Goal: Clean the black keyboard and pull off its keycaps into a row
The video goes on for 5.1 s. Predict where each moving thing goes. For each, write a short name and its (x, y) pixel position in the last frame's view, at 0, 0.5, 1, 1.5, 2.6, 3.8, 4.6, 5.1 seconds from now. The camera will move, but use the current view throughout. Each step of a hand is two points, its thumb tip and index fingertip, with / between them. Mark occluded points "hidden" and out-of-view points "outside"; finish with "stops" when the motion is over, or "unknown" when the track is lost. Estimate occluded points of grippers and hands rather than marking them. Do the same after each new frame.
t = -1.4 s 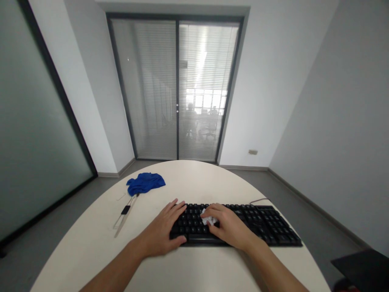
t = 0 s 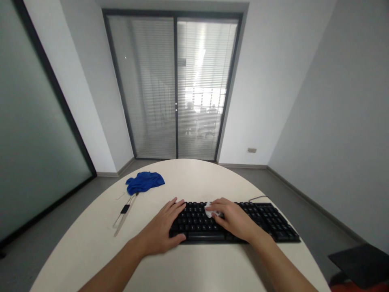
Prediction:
black keyboard: (231, 223) (231, 223) (231, 223) (231, 223) (231, 223) (224, 244) (206, 245) (203, 237)
crumpled white wipe: (211, 211) (214, 211) (216, 219) (211, 226) (222, 209) (233, 219) (237, 232) (236, 187)
right hand: (215, 215)/(205, 211) (219, 216)/(210, 213) (224, 223)/(214, 224) (221, 231)/(208, 234) (229, 211)/(221, 210) (235, 220)/(232, 220) (234, 233)/(230, 228) (239, 187)/(237, 181)

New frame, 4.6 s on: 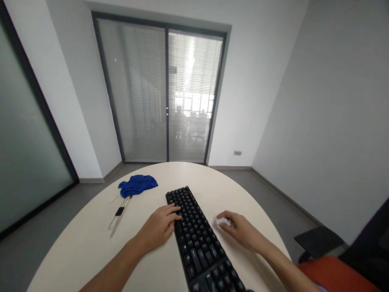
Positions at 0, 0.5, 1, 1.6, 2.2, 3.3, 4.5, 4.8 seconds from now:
black keyboard: (198, 237) (195, 230) (195, 229) (197, 233) (196, 233) (200, 223) (199, 227) (195, 234)
crumpled white wipe: (222, 221) (223, 185) stops
left hand: (173, 222)/(182, 219) (181, 233)/(186, 213) (182, 234)/(187, 212) (134, 203)/(130, 198) (126, 204)/(128, 204) (127, 201)/(128, 204) (137, 195)/(143, 190) (145, 198)/(152, 195)
right hand: (220, 223)/(217, 220) (225, 185)/(224, 180) (219, 187)/(221, 179) (208, 194)/(207, 184) (180, 242)/(190, 209) (196, 216)/(194, 202) (185, 243)/(193, 206) (192, 269)/(189, 217)

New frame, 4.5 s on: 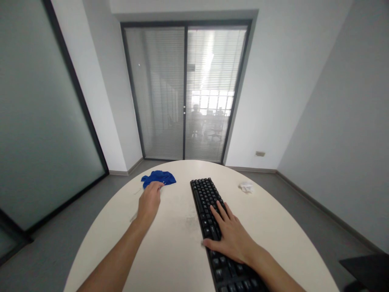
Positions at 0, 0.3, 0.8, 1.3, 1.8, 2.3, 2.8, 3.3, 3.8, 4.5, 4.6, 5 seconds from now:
black keyboard: (219, 230) (215, 236) (219, 249) (229, 231) (238, 225) stops
wire keycap puller with black grip: hidden hidden hidden hidden (179, 201) (191, 195) (197, 195) (200, 200) (196, 200) (193, 201) (192, 203) (192, 198)
left hand: (157, 189)/(163, 186) (165, 193)/(171, 191) (173, 198)/(182, 194) (173, 202)/(181, 202) (180, 191)/(173, 192) (185, 198)/(181, 192) (178, 202)/(177, 201) (180, 213)/(181, 216) (181, 214)/(184, 215) stops
right hand: (204, 243)/(211, 206) (212, 272)/(207, 217) outside/(207, 237) (247, 251)/(216, 223) (195, 225)/(197, 212) (194, 190)/(195, 195) (190, 193)/(191, 198) (196, 193)/(197, 202) (189, 199)/(191, 204) (187, 203)/(189, 205) stops

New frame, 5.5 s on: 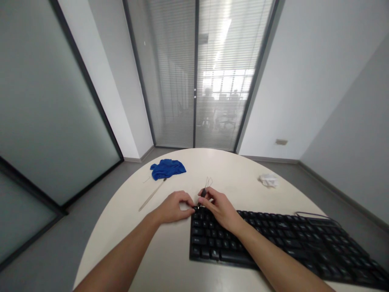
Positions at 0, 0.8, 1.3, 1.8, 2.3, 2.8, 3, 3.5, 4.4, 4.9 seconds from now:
wire keycap puller with black grip: (204, 192) (205, 197) (206, 195) (202, 196) (204, 188) (212, 189) (205, 193) (202, 197) (201, 199) (203, 197)
left hand: (193, 211)/(193, 209) (194, 211)/(194, 209) (195, 211)/(194, 209) (193, 193)/(195, 183) (192, 184)/(191, 186) (190, 208)/(194, 201) (191, 209)/(195, 205) (192, 211)/(197, 207) stops
right hand: (198, 198)/(199, 199) (197, 202)/(198, 204) (201, 199)/(200, 204) (200, 198)/(195, 200) (207, 192)/(205, 190) (206, 190)/(204, 196) (201, 197)/(201, 203) (198, 200)/(199, 207) stops

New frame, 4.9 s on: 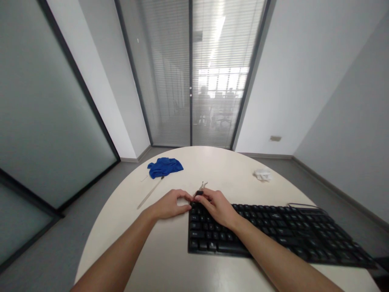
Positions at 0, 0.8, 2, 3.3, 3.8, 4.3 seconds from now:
wire keycap puller with black grip: (199, 193) (201, 190) (208, 181) stops
blue cloth: (165, 167) (165, 167) (165, 167) (155, 168) (147, 172) (146, 173)
black keycap: hidden (194, 203) (197, 198) (170, 173) (173, 170) (176, 167)
left hand: (190, 208)/(193, 203) (191, 209)/(193, 204) (195, 199)/(199, 196) (168, 174)/(168, 174) (166, 172)/(165, 171) (174, 169)/(177, 168)
right hand: (195, 197)/(197, 203) (196, 195)/(197, 198) (203, 185)/(200, 184) stops

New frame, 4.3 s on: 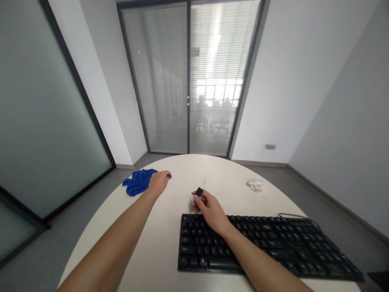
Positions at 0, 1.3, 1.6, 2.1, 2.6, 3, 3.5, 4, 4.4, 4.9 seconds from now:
wire keycap puller with black grip: (199, 192) (199, 192) (199, 193) (201, 197) (200, 205) (199, 205) (205, 196) stops
left hand: (169, 177)/(171, 176) (157, 176)/(159, 177) (174, 187)/(177, 185) (189, 210)/(193, 215) (191, 210)/(193, 216) (191, 209)/(193, 215) (194, 218)/(194, 213) (196, 214)/(197, 209) (196, 214)/(199, 213) (198, 216)/(200, 215)
right hand: (194, 195)/(192, 195) (194, 195)/(191, 196) (193, 196)/(191, 199) (197, 202)/(196, 207) (196, 210)/(195, 216) (196, 210)/(198, 218) (200, 201)/(197, 207) (201, 201)/(197, 201) (201, 202)/(200, 199) (201, 201)/(200, 199)

